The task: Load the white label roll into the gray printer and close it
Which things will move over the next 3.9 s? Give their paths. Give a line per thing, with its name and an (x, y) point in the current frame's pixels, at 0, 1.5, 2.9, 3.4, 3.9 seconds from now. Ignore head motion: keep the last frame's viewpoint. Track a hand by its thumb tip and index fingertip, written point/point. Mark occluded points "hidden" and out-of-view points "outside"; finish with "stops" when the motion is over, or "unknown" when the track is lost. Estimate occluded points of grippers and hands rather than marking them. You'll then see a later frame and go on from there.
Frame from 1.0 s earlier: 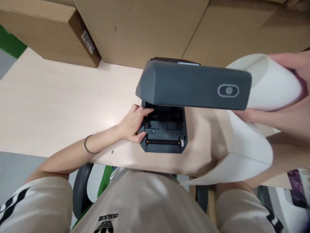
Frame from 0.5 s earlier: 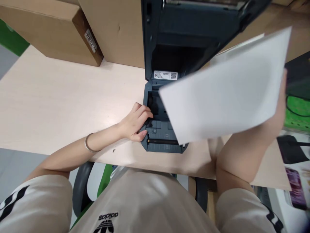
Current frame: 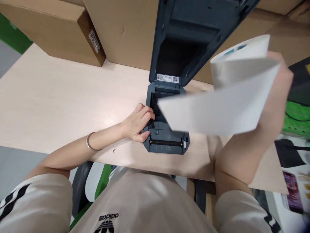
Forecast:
gray printer's hinged lid: (191, 32) (191, 32) (191, 32) (188, 65) (184, 101)
large white label roll: (241, 65) (166, 106) stops
left hand: (151, 133)/(155, 121) (149, 134)/(154, 116) (150, 120)/(146, 89) (149, 119)/(147, 89) (133, 96)/(148, 87)
right hand: (227, 76)/(238, 57) (164, 114)/(162, 95) (149, 159)/(155, 129) unknown

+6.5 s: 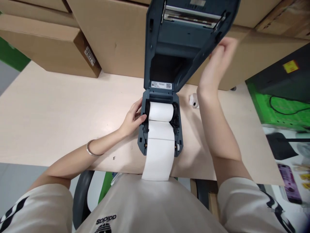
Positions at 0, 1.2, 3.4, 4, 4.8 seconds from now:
large white label roll: (161, 112) (197, 109) (186, 105) stops
small, nearly used-up paper roll: (194, 101) hidden hidden (156, 117) (159, 114)

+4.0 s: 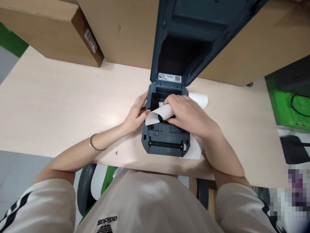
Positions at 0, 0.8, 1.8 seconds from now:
right hand: (171, 115)/(166, 110) (183, 147)/(180, 151) (185, 165)/(165, 151)

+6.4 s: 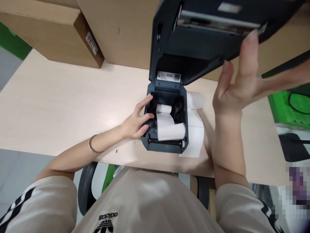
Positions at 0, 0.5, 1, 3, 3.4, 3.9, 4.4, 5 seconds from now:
gray printer's hinged lid: (206, 36) (191, 31) stops
large white label roll: (194, 101) (194, 101) (194, 101) hidden (208, 101) (176, 105) (166, 101) (165, 102)
small, nearly used-up paper roll: (164, 109) (164, 109) (164, 103) hidden hidden hidden (210, 99) (210, 99)
left hand: (147, 128)/(157, 119) (147, 127)/(155, 119) (147, 127)/(155, 117) (147, 125)/(151, 119) stops
right hand: (203, 86)/(224, 45) (202, 68)/(207, 52) (162, 111)/(163, 83) unknown

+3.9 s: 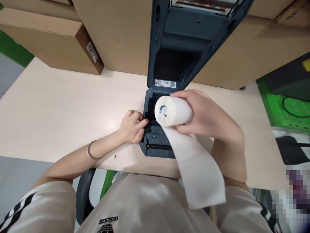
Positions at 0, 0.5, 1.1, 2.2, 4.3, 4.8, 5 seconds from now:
gray printer's hinged lid: (186, 39) (186, 39) (186, 39) (186, 39) (170, 118) (169, 120) (168, 120)
large white label roll: (173, 111) (164, 107) (163, 108) (165, 110) hidden hidden hidden
right hand: (178, 123)/(170, 98) (167, 115)/(161, 96) (165, 115)/(160, 98) (159, 167)/(155, 143) (176, 122)/(169, 85) (174, 127)/(167, 89) (173, 131)/(168, 94)

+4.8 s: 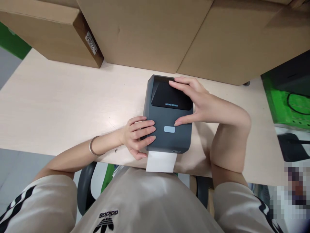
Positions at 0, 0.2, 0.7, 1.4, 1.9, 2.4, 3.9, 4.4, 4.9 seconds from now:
gray printer's hinged lid: (170, 114) (169, 114) (169, 114) (174, 111) (188, 71) (200, 36) (188, 36) stops
large white label roll: hidden hidden hidden hidden (166, 105) (166, 105) (214, 90) (194, 96) (195, 103)
right hand: (174, 121)/(168, 82) (174, 125)/(170, 87) (182, 146)/(162, 127) (186, 149)/(164, 132) unknown

